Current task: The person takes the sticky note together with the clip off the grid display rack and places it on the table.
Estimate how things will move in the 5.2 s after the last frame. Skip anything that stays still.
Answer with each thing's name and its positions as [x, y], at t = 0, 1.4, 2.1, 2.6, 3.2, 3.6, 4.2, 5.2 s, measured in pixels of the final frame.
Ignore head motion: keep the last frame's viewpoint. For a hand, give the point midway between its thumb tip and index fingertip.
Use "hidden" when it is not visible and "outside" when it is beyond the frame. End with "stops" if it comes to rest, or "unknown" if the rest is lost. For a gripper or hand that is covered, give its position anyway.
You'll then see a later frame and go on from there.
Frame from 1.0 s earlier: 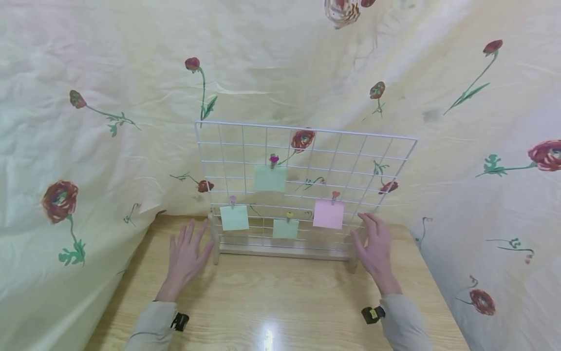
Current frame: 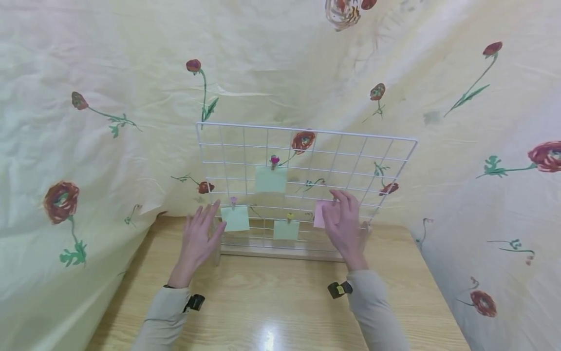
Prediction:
left hand: [231, 212] [256, 182] [264, 176] stops
right hand: [336, 198] [303, 172] [287, 162] [285, 159] stops

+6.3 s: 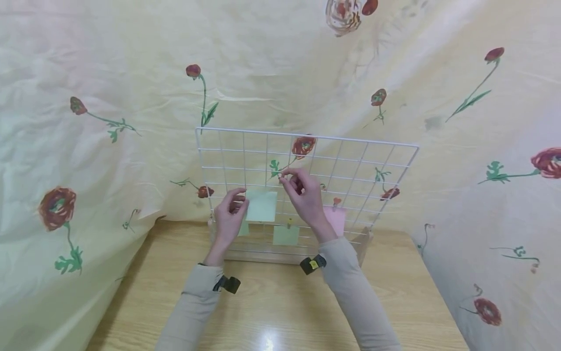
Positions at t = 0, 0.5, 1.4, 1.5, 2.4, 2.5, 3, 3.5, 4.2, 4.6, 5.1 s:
light green sticky note: [261, 207] [253, 212] [240, 226] [240, 231] [236, 248] [236, 248] [232, 255] [230, 261] [223, 271] [221, 275] [219, 281]
magenta heart clip: [281, 178] [279, 191] [299, 209] [303, 211] [322, 231] [324, 233] [332, 241] [337, 249] [348, 263] [349, 270] [349, 277]
left hand: [256, 196] [248, 202] [236, 219] [235, 222] [232, 239] [231, 240] [228, 247] [225, 253] [218, 264] [217, 268] [215, 274]
right hand: [291, 179] [289, 191] [308, 209] [312, 212] [332, 232] [333, 234] [340, 242] [346, 250] [357, 265] [360, 271] [358, 278]

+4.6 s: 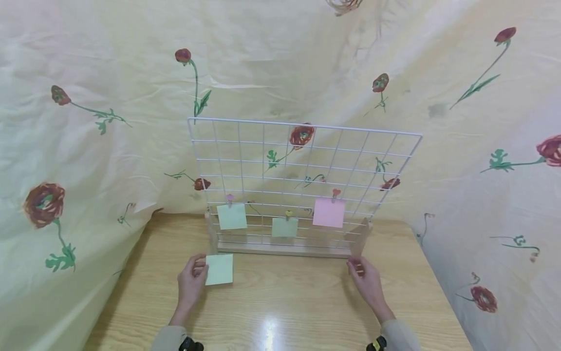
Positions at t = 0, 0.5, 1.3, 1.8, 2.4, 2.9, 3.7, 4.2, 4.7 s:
light green sticky note: [219, 269] [217, 275] [213, 279] [211, 280] [215, 285] stops
magenta heart clip: [348, 262] [348, 268] [346, 274] [345, 275] stops
left hand: [215, 262] [213, 267] [212, 272] [209, 273] [212, 276] [216, 276] [225, 272] [233, 267] [240, 263]
right hand: [359, 263] [357, 269] [355, 274] [356, 273] [361, 273] [363, 266] [361, 234] [360, 222] [360, 212]

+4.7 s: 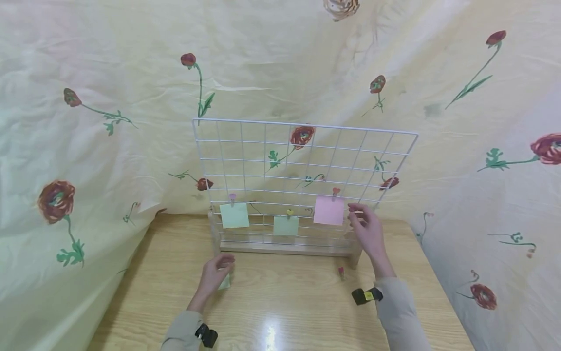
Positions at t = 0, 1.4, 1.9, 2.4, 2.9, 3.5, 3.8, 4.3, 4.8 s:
left hand: [242, 261] [252, 252] [256, 252] [264, 251] [288, 240] [310, 220] [315, 212] [325, 205] [328, 201]
right hand: [359, 210] [349, 196] stops

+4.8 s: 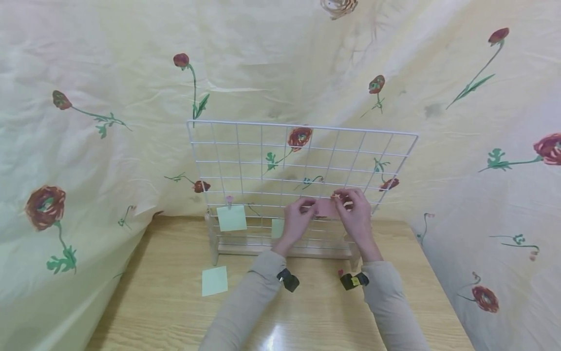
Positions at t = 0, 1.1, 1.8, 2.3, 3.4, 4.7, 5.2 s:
pink sticky note: [326, 208] [322, 212] [318, 222] [309, 228] [292, 240] [273, 255] [269, 261]
orange heart clip: [335, 196] [334, 196] [339, 201] [342, 207] [348, 224] [351, 244] [352, 258]
left hand: [327, 204] [321, 205] [315, 210] [307, 217] [291, 229] [270, 246] [267, 253]
right hand: [344, 196] [347, 195] [352, 200] [355, 207] [358, 224] [362, 244] [363, 254]

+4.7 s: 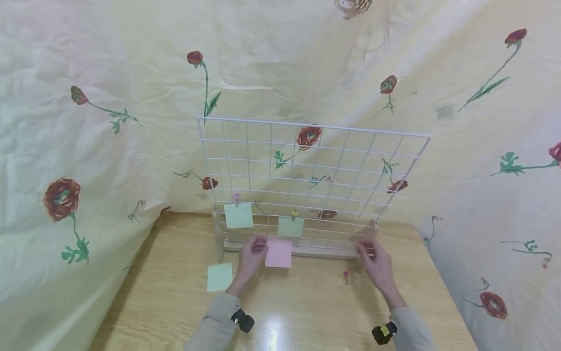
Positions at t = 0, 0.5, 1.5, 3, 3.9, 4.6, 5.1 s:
pink sticky note: [279, 253] [275, 260] [265, 263] [253, 269] stops
orange heart clip: [358, 245] [358, 259] [354, 274] [354, 275] [352, 276] hidden hidden
left hand: [276, 244] [273, 251] [263, 255] [250, 264] [246, 260] [255, 252] [261, 246]
right hand: [369, 245] [369, 256] [364, 271] [364, 275] [366, 270] [355, 262] [345, 252]

